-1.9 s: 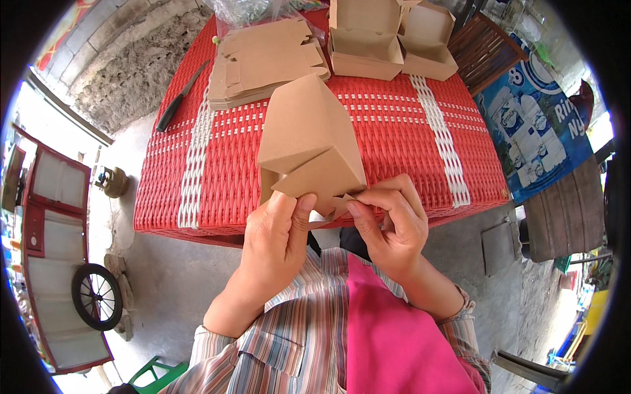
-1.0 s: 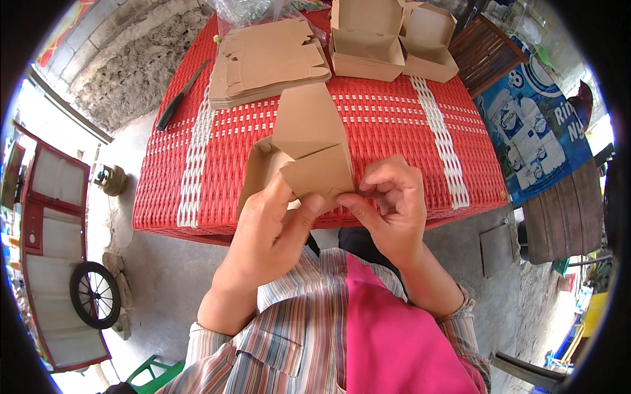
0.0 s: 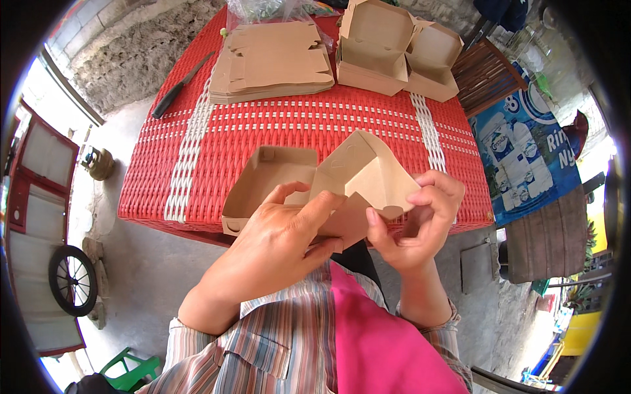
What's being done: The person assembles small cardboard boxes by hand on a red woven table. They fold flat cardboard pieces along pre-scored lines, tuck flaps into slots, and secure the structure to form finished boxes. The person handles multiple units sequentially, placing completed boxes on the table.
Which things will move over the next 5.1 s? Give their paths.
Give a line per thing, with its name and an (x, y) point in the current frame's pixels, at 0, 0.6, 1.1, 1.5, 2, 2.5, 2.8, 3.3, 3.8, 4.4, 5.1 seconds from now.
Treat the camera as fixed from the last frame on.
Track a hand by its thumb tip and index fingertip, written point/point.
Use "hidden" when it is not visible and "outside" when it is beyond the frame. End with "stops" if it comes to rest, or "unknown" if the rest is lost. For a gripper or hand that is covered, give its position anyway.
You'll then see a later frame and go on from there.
brown cardboard clamshell box: (320, 185) (322, 191) (329, 194) (331, 195) (333, 137) (342, 177) (356, 178) (351, 173) (340, 197) (338, 205) (326, 183)
left hand: (337, 240)/(338, 204) (337, 223)/(333, 197) (334, 215)/(328, 194) (335, 222)/(332, 192) (303, 212)/(309, 205) (313, 233)/(259, 134) (316, 252)/(276, 142) (312, 258)/(290, 149) (310, 228)/(304, 157) (297, 191)/(307, 175) (275, 175)/(265, 123)
right hand: (363, 211)/(405, 190) (366, 203)/(363, 195) (374, 198)/(370, 191) (366, 203)/(372, 177) (439, 161)/(444, 131) (382, 172)/(382, 154) (406, 150)/(416, 126) (383, 171)/(368, 139) (358, 189)/(357, 180) (369, 197)/(372, 189) (410, 178)/(413, 151)

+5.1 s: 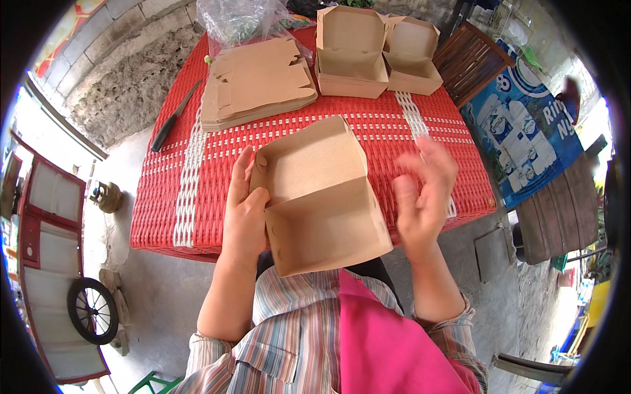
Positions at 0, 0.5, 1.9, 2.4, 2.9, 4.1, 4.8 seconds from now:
brown cardboard clamshell box: (318, 195) (335, 220) (338, 247) (343, 249) (344, 254) (338, 256) (331, 263)
left hand: (269, 194)/(254, 146) (276, 203)/(269, 167) (273, 237)/(278, 212) (292, 257)/(294, 217) (311, 256)/(325, 204) (285, 229)/(303, 241) (295, 226)/(277, 253)
right hand: (394, 180)/(395, 153) (409, 172)/(387, 148) (389, 210)/(393, 175) (394, 199)/(389, 182) (394, 203)/(390, 185) (373, 217)/(375, 214) (359, 221)/(364, 223)

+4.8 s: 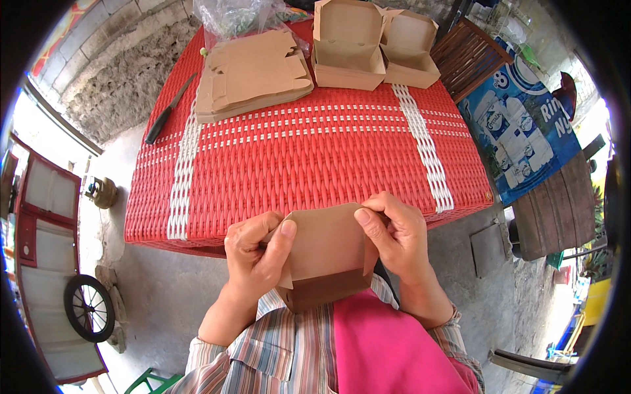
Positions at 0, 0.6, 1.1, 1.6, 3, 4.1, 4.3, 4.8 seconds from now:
brown cardboard clamshell box: (327, 254) (328, 254) (323, 187) (285, 163) (446, 129) (444, 123) stops
left hand: (291, 216)/(272, 244) (293, 210)/(295, 236) (286, 214)/(261, 149) (244, 170)/(231, 135) (261, 168)/(266, 155) (253, 104)/(252, 93) (254, 103)/(253, 93) (250, 98)/(252, 91)
right hand: (357, 211)/(361, 214) (360, 202)/(374, 228) (368, 105)/(359, 119) (419, 78)/(420, 70) (473, 173)/(468, 166) (320, 104)/(319, 102) (322, 105)/(320, 104) (315, 103)/(314, 102)

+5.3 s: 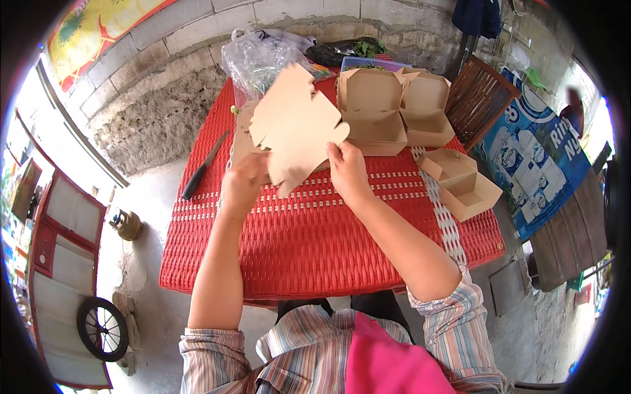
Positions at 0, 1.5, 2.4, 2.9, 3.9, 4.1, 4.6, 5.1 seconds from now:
flat die-cut cardboard box blank: (296, 128) (335, 230) (336, 225) (336, 228) (337, 257) (338, 255) (332, 228) (333, 228)
left hand: (266, 163)/(267, 156) (300, 293)/(303, 290) (314, 309)/(326, 286) (289, 315)/(308, 292) (289, 309)/(313, 294) (288, 300)/(308, 282) (307, 254)/(270, 218) (314, 277)/(325, 260)
right hand: (327, 144)/(326, 150) (372, 295)/(368, 286) (353, 301)/(341, 286) (377, 300)/(363, 291) (398, 294)/(370, 284) (396, 292)/(370, 278) (373, 243)/(393, 194) (366, 259)/(356, 234)

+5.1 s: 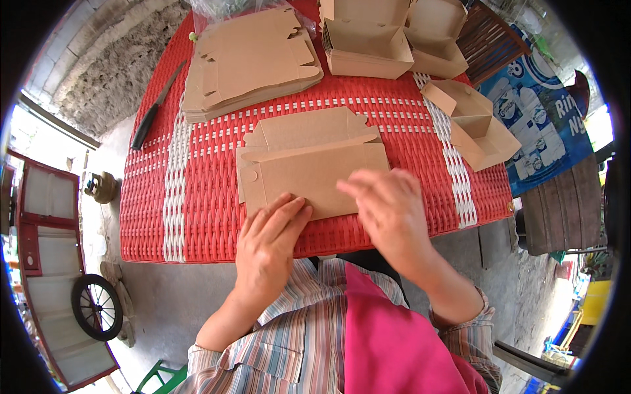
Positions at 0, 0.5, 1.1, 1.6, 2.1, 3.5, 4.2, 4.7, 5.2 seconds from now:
flat die-cut cardboard box blank: (314, 167) (311, 178) (310, 180) (311, 178) (311, 187) (320, 179) stops
left hand: (292, 232)/(304, 209) (296, 260)/(300, 229) (289, 269)/(293, 238) (261, 269)/(266, 240) (259, 264)/(253, 246) (282, 217)/(252, 170) (308, 266)/(314, 231) (273, 269)/(281, 237) (253, 238)/(242, 208)
right hand: (357, 207)/(345, 176) (336, 247)/(323, 225) (341, 253)/(331, 235) (384, 234)/(379, 218) (400, 249)/(397, 188) (369, 212)/(388, 207) (335, 253)/(330, 226) (361, 247)/(353, 229) (393, 211)/(403, 183)

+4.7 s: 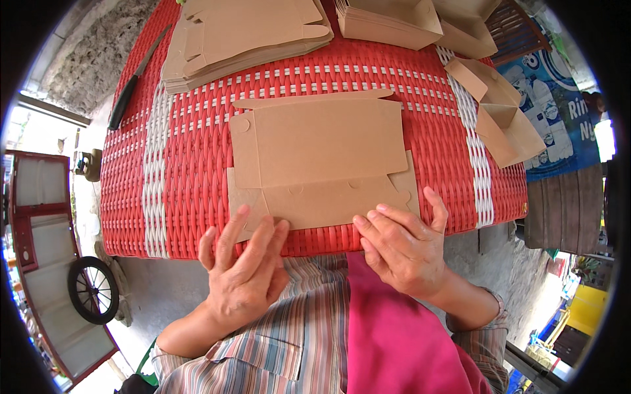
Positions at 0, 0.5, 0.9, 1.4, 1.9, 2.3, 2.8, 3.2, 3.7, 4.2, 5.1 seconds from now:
flat die-cut cardboard box blank: (320, 161) (323, 160) (324, 168) (327, 189) (306, 241) (341, 169) (329, 195) (362, 159) (324, 133) (317, 123) (313, 122)
left hand: (268, 263)/(276, 228) (243, 229)/(230, 195) (246, 228)/(222, 179) (244, 235)/(235, 221) (239, 222)/(237, 205) (134, 231)/(113, 207) (325, 273)/(315, 236) (283, 317)/(282, 317) (297, 253)/(306, 233) (293, 228)/(285, 221) (315, 255)/(310, 217)
right hand: (368, 241)/(361, 221) (408, 203)/(422, 171) (399, 211)/(407, 195) (416, 229)/(440, 176) (383, 173)/(363, 151) (447, 172)/(437, 156) (426, 222)/(417, 208) (425, 243)/(429, 233) (358, 248)/(345, 222) (369, 218)/(362, 196) (343, 240)/(332, 209)

